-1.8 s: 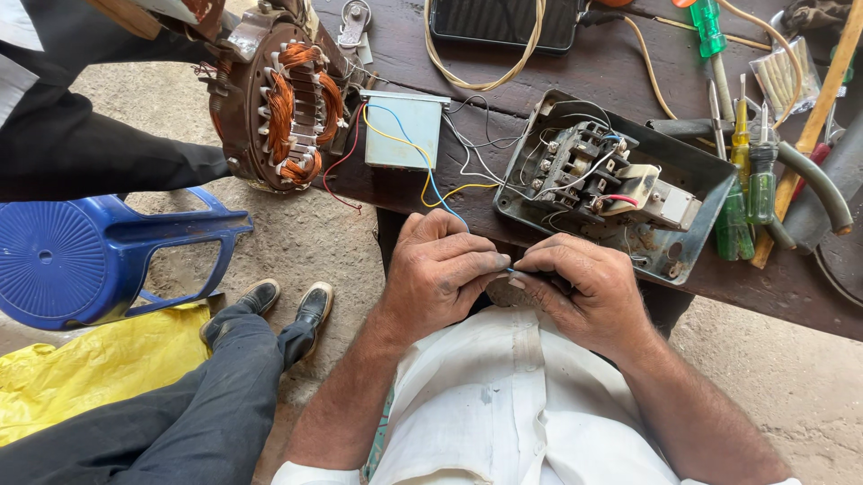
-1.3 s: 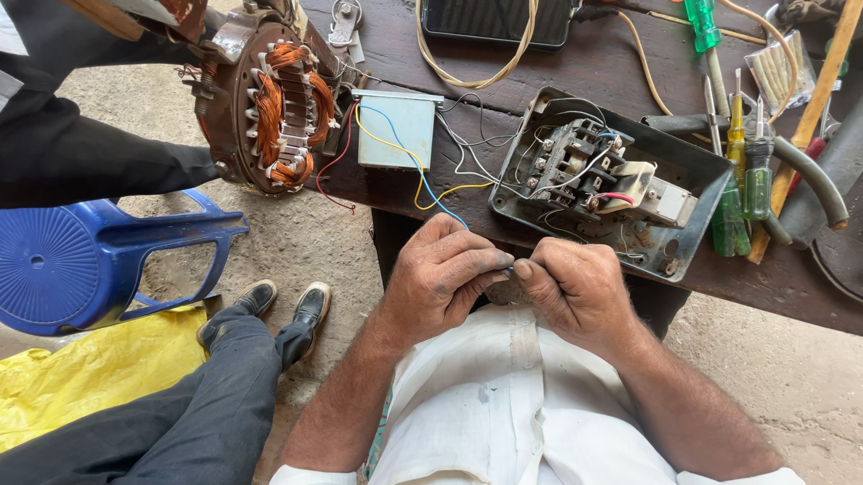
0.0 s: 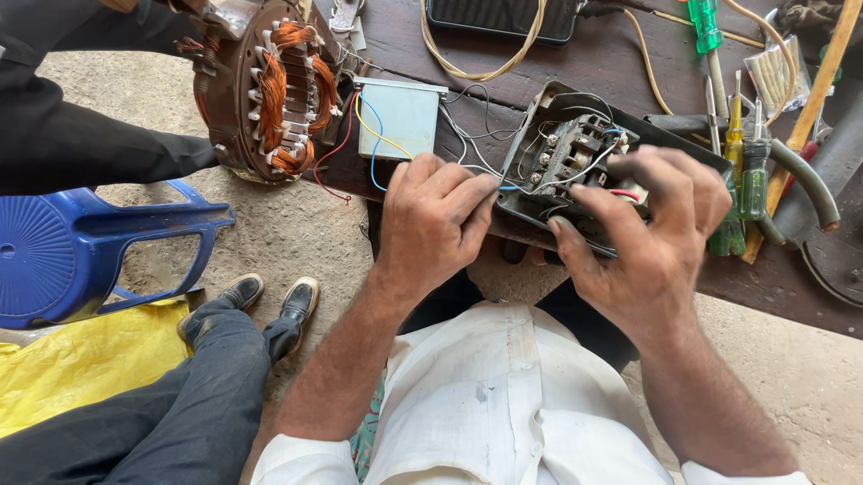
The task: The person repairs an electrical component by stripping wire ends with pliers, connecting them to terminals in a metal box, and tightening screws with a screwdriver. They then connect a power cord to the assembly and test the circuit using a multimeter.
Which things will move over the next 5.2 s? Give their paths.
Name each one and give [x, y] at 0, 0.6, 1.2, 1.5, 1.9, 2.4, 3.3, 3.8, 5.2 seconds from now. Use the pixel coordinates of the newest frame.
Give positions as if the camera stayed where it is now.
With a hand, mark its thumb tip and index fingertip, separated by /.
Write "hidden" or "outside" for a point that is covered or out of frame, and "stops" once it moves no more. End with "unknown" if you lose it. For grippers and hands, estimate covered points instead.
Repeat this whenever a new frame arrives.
dark green screwdriver with black collar: [755, 164] [755, 164] [768, 163] [756, 160] [802, 140] [541, 227] [607, 171] [558, 163] [522, 176]
left hand: [491, 196]/[494, 182] [510, 182]/[509, 174] [515, 188]/[514, 178] [502, 181]/[505, 171] [495, 171]/[504, 165] [501, 189]/[505, 172] [499, 185]/[497, 182] [503, 184]/[502, 177] [511, 185]/[505, 171]
right hand: [554, 226]/[579, 195] [601, 204]/[616, 181] [769, 156]/[780, 143] [736, 181]/[767, 153] [786, 176]/[808, 125] [518, 194]/[529, 178] [589, 190]/[610, 151] [552, 178]/[569, 155] [553, 186]/[544, 150]

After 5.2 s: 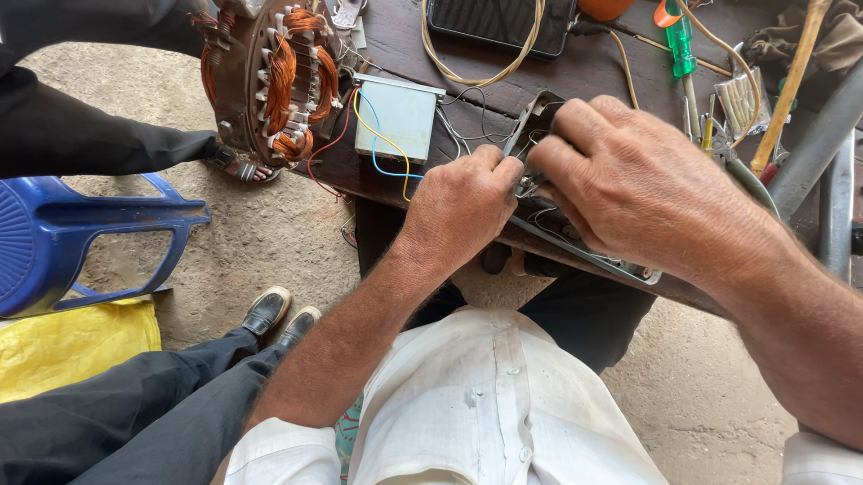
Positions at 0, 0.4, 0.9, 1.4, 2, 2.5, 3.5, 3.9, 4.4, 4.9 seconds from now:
blue wire: [384, 172] [385, 173] [384, 174] [384, 178] [384, 179] [382, 181] [385, 178] [393, 183] stops
dark green screwdriver with black collar: [531, 181] [547, 175] [551, 175] [557, 175] [556, 178] [558, 175] [542, 168] hidden hidden hidden
left hand: [511, 191]/[506, 177] [509, 192]/[505, 178] [506, 190]/[506, 179] [508, 191]/[509, 176] [508, 191]/[509, 175] [501, 188]/[504, 181] [514, 187]/[514, 169] [516, 191]/[523, 163] [525, 195]/[529, 164] [523, 189]/[526, 171]
right hand: [556, 194]/[550, 159] [562, 182]/[546, 153] [547, 193]/[553, 149] [559, 188]/[556, 156] [572, 195]/[555, 158] [564, 188]/[564, 153] [557, 189]/[563, 154] [546, 197]/[538, 160] [568, 185]/[560, 164] [558, 180]/[592, 163]

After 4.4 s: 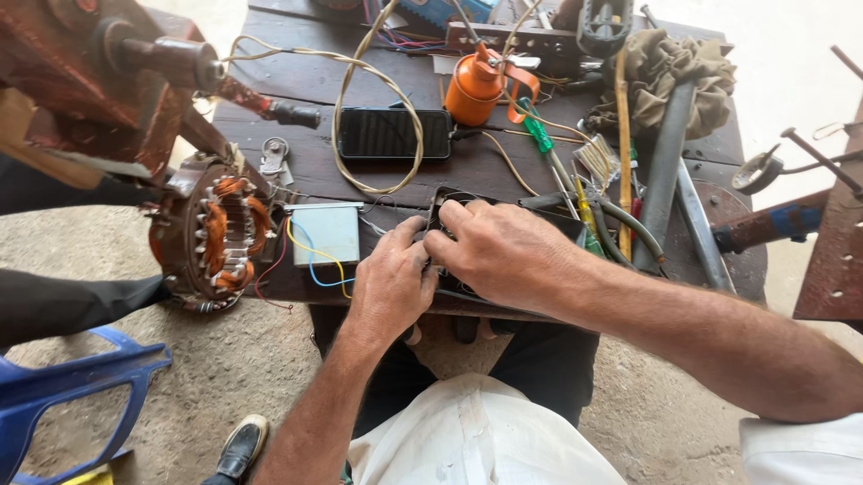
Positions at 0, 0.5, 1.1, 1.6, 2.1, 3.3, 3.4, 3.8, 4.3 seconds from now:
blue wire: [324, 284] [314, 287] [301, 289] [299, 291] [303, 290] [311, 298] stops
yellow wire: [341, 272] [341, 272] [341, 272] [341, 272] [341, 272] [341, 272] [333, 272] [320, 277] [325, 273]
dark green screwdriver with black collar: hidden hidden [435, 249] [440, 244] [482, 229] [557, 275] [544, 276] [497, 305] [458, 316]
left hand: [435, 270]/[431, 243] [431, 266]/[429, 250] [426, 266]/[423, 251] [425, 272]/[421, 253] [424, 263]/[421, 247] [400, 318]/[381, 283] [398, 308]/[391, 280] [383, 318]/[378, 307] [410, 306]/[405, 293]
right hand: [457, 257]/[447, 241] [452, 253]/[475, 234] [442, 262]/[462, 240] [439, 257]/[463, 240] [460, 243]/[483, 230] [525, 282]/[531, 257] [513, 292]/[516, 262] [472, 316]/[467, 296] [466, 324]/[438, 301]

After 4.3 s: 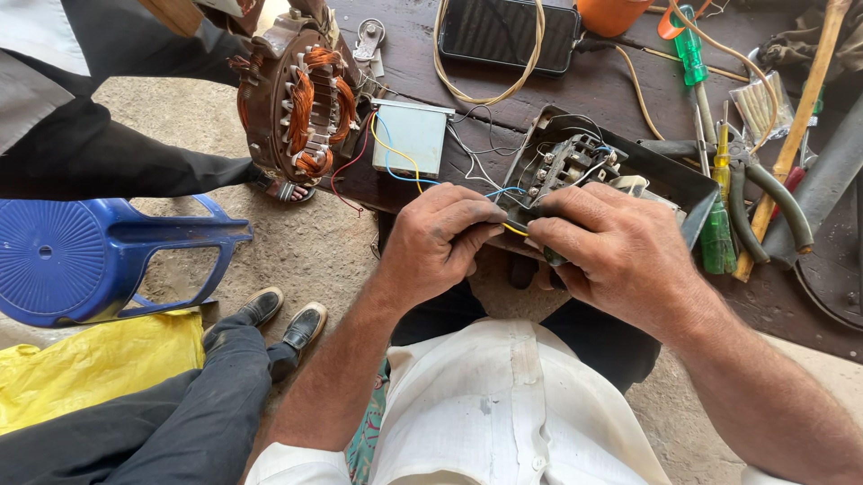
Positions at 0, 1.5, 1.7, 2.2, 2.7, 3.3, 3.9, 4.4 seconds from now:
yellow wire: [418, 176] [432, 151] [418, 150] [412, 150] [426, 153] [426, 153] [420, 155] [421, 158]
dark green screwdriver with black collar: [552, 252] [660, 152] [668, 151] [576, 167] [629, 148] [740, 185] [647, 148] [570, 152]
left hand: [500, 230]/[499, 214] [525, 172]/[527, 161] [525, 161]/[524, 155] [533, 171]/[531, 154] [538, 170]/[532, 160] [521, 173]/[520, 167] [526, 174]/[528, 158] [526, 171]/[529, 158]
right hand: [557, 263]/[535, 230] [664, 161]/[699, 129] [648, 138]/[678, 122] [551, 170]/[566, 151] [592, 142]/[610, 140] [722, 147]/[717, 147] [621, 140]/[652, 119] [562, 166]/[571, 140]

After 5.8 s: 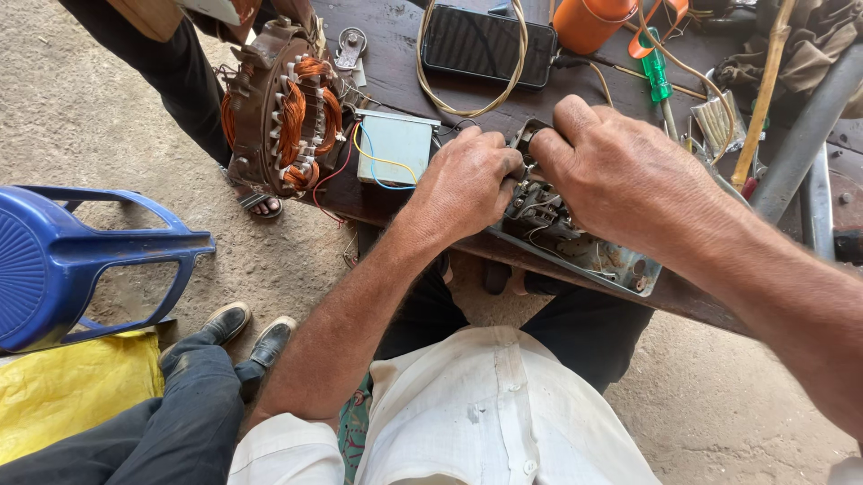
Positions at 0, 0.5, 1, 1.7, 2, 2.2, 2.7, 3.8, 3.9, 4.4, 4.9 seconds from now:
dark green screwdriver with black collar: [535, 170] [545, 163] [544, 166] [554, 167] [559, 168] [547, 164] [549, 164] hidden hidden hidden hidden
right hand: [552, 174]/[553, 149] [556, 176]/[584, 154] [558, 182]/[570, 151] [557, 176]/[550, 161] [570, 178]/[590, 152] [580, 168]/[555, 154] [582, 179]/[576, 163] [583, 189]/[589, 171] [576, 186]/[596, 172] [572, 182]/[559, 164] [559, 184]/[544, 155]

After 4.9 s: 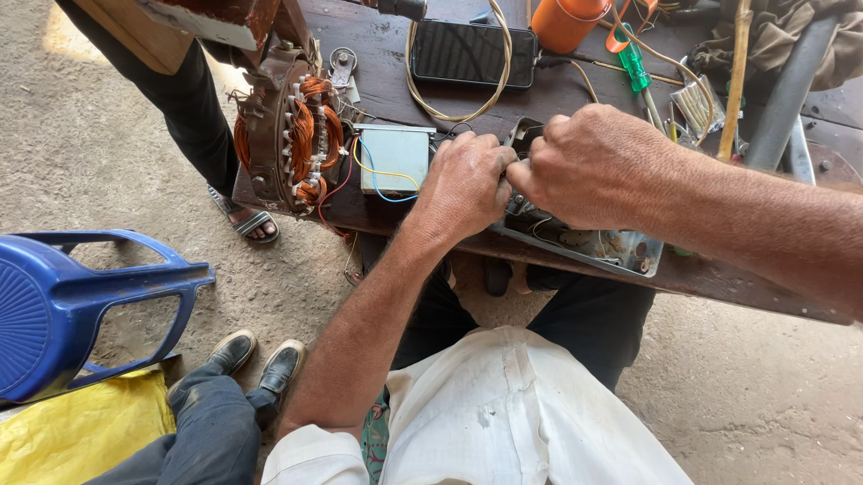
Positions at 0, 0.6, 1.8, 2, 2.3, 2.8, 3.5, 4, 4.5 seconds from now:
yellow wire: [410, 178] [399, 179] [449, 217] stops
red wire: [321, 201] [321, 201] [427, 233] [453, 232] [479, 238] [479, 231] [526, 234] [544, 213] [536, 222]
dark green screwdriver with black collar: hidden hidden [554, 289] [579, 282] [572, 286] [589, 284] [720, 139] stops
pliers with gray-green handles: hidden hidden [702, 157] [702, 157] [702, 157] [702, 157] [695, 172] [712, 188] [662, 262]
small light blue box: [395, 159] [395, 159] [407, 168] [415, 164] [436, 176] stops
left hand: [502, 182]/[513, 164] [504, 184]/[508, 153] [473, 257]/[481, 256] [490, 240]/[500, 241] [503, 247]/[510, 244] [548, 263]/[554, 247] [526, 238]/[530, 228] [543, 224]/[544, 217] [533, 232]/[534, 221]
right hand: [546, 175]/[529, 149] [561, 155]/[579, 149] [504, 306]/[514, 256] [522, 285]/[537, 240] [530, 267]/[539, 244] [561, 285]/[572, 261] [691, 185]/[716, 178] [721, 218]/[740, 214] [650, 328]/[624, 318]

